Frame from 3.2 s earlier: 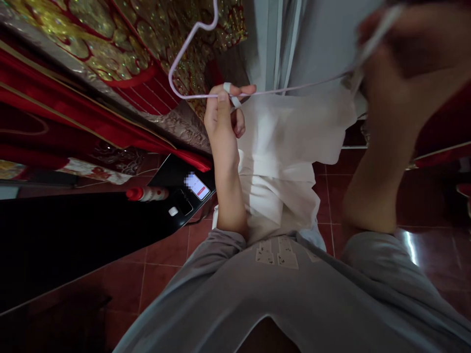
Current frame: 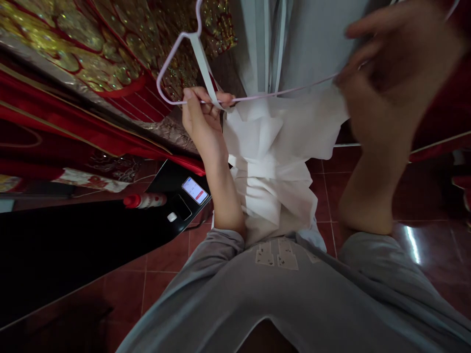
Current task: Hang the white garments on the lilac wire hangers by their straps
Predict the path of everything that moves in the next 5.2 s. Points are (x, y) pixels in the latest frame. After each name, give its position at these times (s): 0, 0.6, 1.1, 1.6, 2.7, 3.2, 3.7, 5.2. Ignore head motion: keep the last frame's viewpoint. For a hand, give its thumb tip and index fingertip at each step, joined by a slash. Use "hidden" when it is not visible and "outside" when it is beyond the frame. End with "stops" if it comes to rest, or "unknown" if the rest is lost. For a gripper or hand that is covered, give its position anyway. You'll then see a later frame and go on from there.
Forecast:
lilac wire hanger: (291, 91) (284, 98) (282, 97) (286, 96) (288, 92) (280, 97) (284, 96) (291, 97)
white strappy dress: (272, 160) (265, 166) (265, 164) (266, 166) (270, 163) (271, 165) (271, 164) (266, 167)
left hand: (179, 92)/(204, 104) (185, 97)/(213, 114) (141, 75)/(178, 19) (190, 99)/(212, 92) (206, 93)/(219, 101) (200, 93)/(214, 104) (203, 94)/(217, 104) (193, 59)/(121, 10)
right hand: (331, 66)/(336, 32) (283, 97)/(278, 107) (281, 95)/(281, 105) (278, 93)/(280, 107) (331, 106)/(348, 82) (361, 45)/(378, 4) (434, 68)/(382, 60) (301, 86)/(298, 104)

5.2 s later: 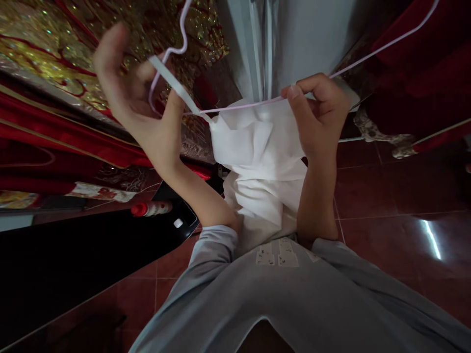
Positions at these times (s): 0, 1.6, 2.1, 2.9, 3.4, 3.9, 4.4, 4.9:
lilac wire hanger: (280, 99) (277, 94) (280, 93) (284, 93) (279, 96) (279, 98) (277, 98) (277, 90)
left hand: (182, 74)/(115, 36) (178, 92)/(180, 108) (183, 92)/(182, 108) (188, 100)/(185, 110) (190, 99)/(185, 109) (204, 113)/(226, 120) (133, 124)/(142, 97) (182, 109)/(184, 105)
right hand: (288, 88)/(289, 105) (398, 13)/outside unknown

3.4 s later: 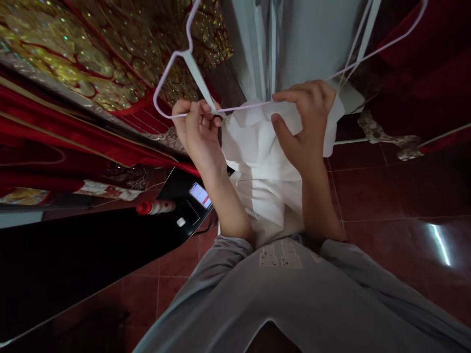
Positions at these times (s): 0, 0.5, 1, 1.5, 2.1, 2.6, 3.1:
lilac wire hanger: (283, 97) (283, 99) (282, 98) (282, 90) (288, 92) stops
left hand: (196, 99)/(192, 109) (210, 113)/(231, 119) (141, 123)/(151, 97) (188, 109)/(190, 105) (183, 102)/(182, 104) (184, 107)/(182, 103) (188, 107)/(185, 105)
right hand: (275, 119)/(272, 102) (289, 106)/(281, 101) (289, 107)/(281, 101) (309, 95)/(306, 71) (374, 10)/(379, 19) unknown

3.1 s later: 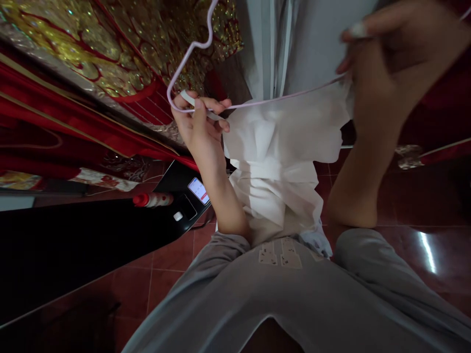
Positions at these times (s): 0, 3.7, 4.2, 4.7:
lilac wire hanger: (302, 92) (290, 93) stops
left hand: (196, 99)/(193, 98) (192, 93)/(208, 102) (194, 92)/(208, 103) (195, 95)/(211, 104)

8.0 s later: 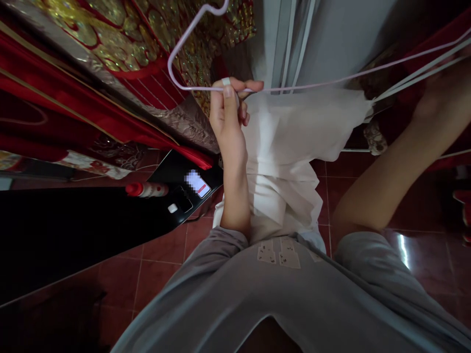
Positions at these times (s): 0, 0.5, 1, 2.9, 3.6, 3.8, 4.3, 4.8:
lilac wire hanger: (313, 85) (311, 84) (316, 84) (312, 83) (315, 82) (310, 85) (316, 86) (322, 84)

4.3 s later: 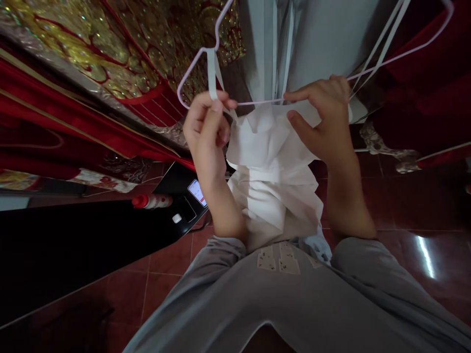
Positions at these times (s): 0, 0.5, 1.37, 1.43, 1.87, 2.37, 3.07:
left hand: (204, 88)/(220, 98) (175, 104)/(188, 97) (207, 98)/(231, 106) (209, 97)/(231, 104) (213, 100)/(232, 106) (219, 99)/(239, 105) (166, 109)/(154, 100)
right hand: (287, 118)/(281, 105) (294, 114)/(287, 104) (385, 57)/(367, 57) (386, 51)/(369, 49) unknown

